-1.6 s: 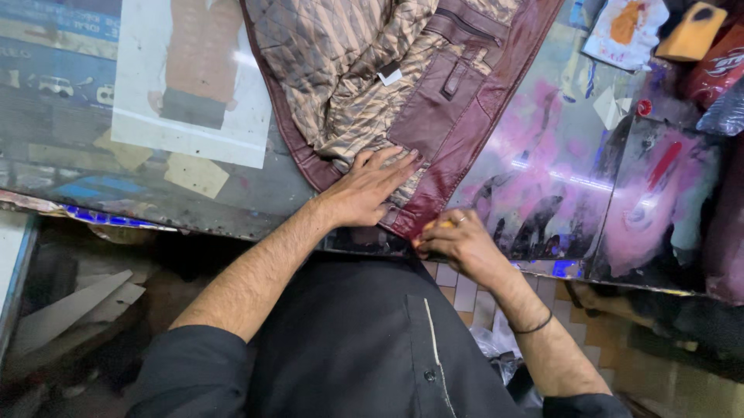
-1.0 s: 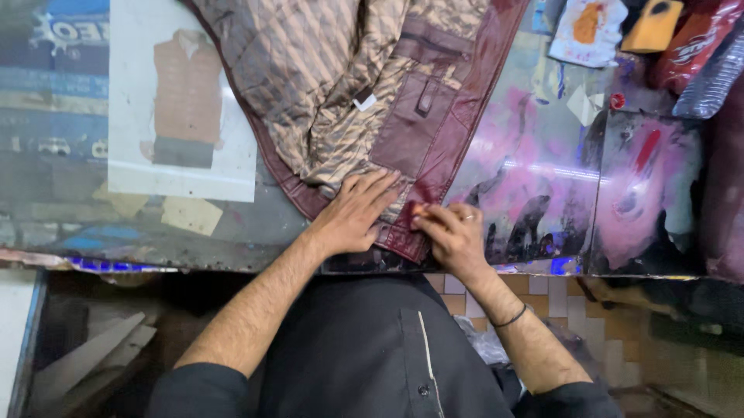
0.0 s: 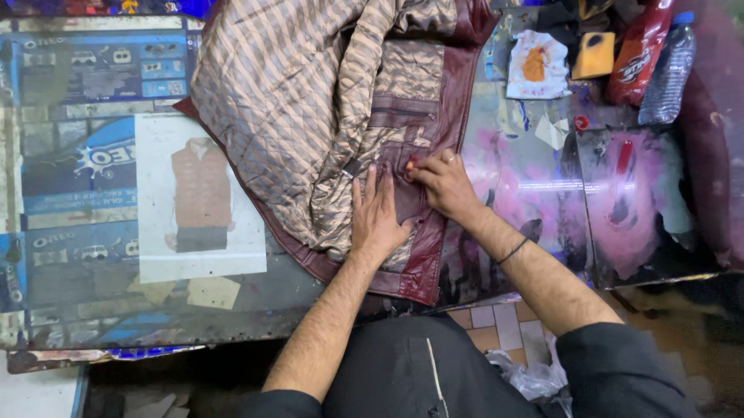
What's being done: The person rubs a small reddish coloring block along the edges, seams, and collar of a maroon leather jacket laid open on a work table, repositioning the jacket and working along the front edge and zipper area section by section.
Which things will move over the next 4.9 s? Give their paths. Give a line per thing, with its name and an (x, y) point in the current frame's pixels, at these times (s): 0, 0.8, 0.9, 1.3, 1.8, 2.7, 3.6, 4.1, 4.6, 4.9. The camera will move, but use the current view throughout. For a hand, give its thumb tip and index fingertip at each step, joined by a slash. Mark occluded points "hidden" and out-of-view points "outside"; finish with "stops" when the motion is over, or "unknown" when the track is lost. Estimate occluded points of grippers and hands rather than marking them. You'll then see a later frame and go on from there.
maroon leather jacket with striped lining: (343, 116) (343, 116) (343, 116) (343, 116) (343, 116) (343, 116) (343, 116) (343, 116) (343, 116) (331, 125)
small red-stained orange sponge block: (414, 167) (420, 159) (401, 168) (416, 155) (397, 148) (386, 197) (391, 193) (409, 212) (415, 170) (466, 175)
left hand: (411, 223)/(387, 169) (404, 225)/(373, 172) (404, 225)/(373, 172) (402, 222)/(370, 166) (398, 219)/(363, 165) (383, 242)/(359, 187) (384, 250)/(364, 193) (386, 249)/(364, 195) (384, 249)/(364, 196) (375, 293)/(379, 251)
right hand: (430, 171)/(418, 165) (424, 181)/(414, 171) (419, 176)/(409, 167) (423, 174)/(412, 167) (411, 163)/(394, 157) (403, 199)/(387, 195) (402, 213)/(387, 205) (436, 217)/(417, 211) (422, 192)/(411, 184) (467, 190)/(468, 180)

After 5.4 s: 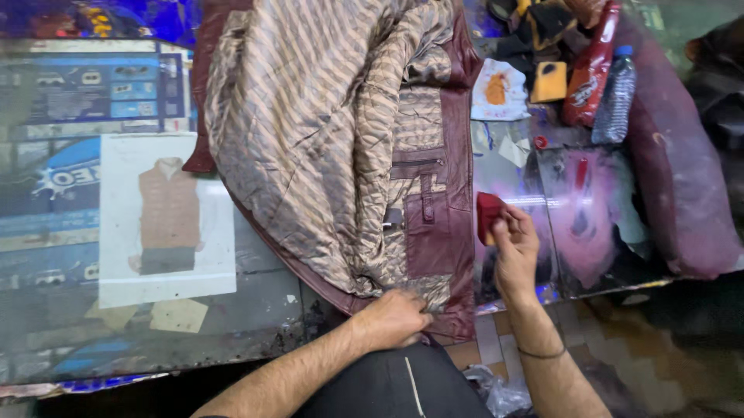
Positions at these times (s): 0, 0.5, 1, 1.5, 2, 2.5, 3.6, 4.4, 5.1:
small red-stained orange sponge block: (491, 217) (438, 163) (490, 200) (442, 164) (465, 181) (518, 170) (444, 154) (374, 166) (372, 162)
left hand: (417, 329)/(420, 316) (411, 216)/(409, 163) (430, 176)/(413, 151) (396, 155)/(416, 147) (406, 167)/(416, 156) (409, 187)/(416, 164) (389, 187)/(388, 141) (362, 192)/(353, 141) (366, 200)/(355, 143)
right hand: (499, 223)/(505, 207) (451, 174)/(440, 163) (493, 203)/(498, 187) (453, 179)/(438, 170) (470, 195)/(460, 187) (534, 170)/(541, 156) (442, 158)/(445, 155) (382, 164)/(383, 159) (377, 171)/(375, 165)

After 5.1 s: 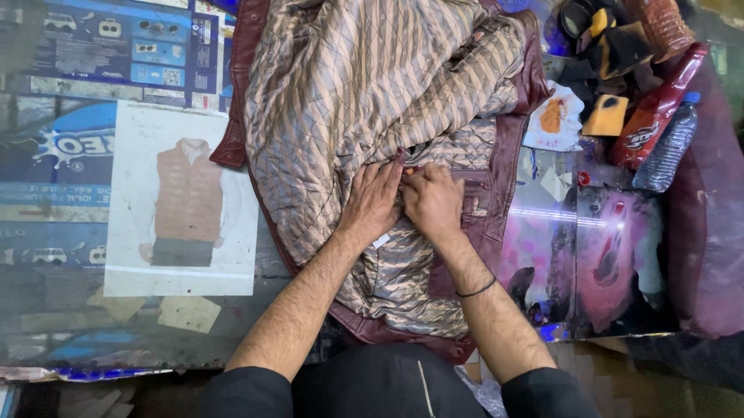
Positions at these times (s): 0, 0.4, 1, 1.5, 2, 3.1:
small red-stained orange sponge block: (410, 173) (412, 181) (480, 165) (416, 179) (470, 172) (518, 162)
left hand: (395, 210)/(399, 152) (399, 214)/(400, 153) (405, 207)/(423, 170) (433, 260)/(433, 220) (434, 258)/(433, 222) (474, 260)/(471, 223)
right hand: (413, 183)/(413, 176) (430, 195)/(413, 184) (480, 184)/(468, 170) (444, 202)/(432, 200) (477, 190)/(462, 189) (521, 181)/(516, 168)

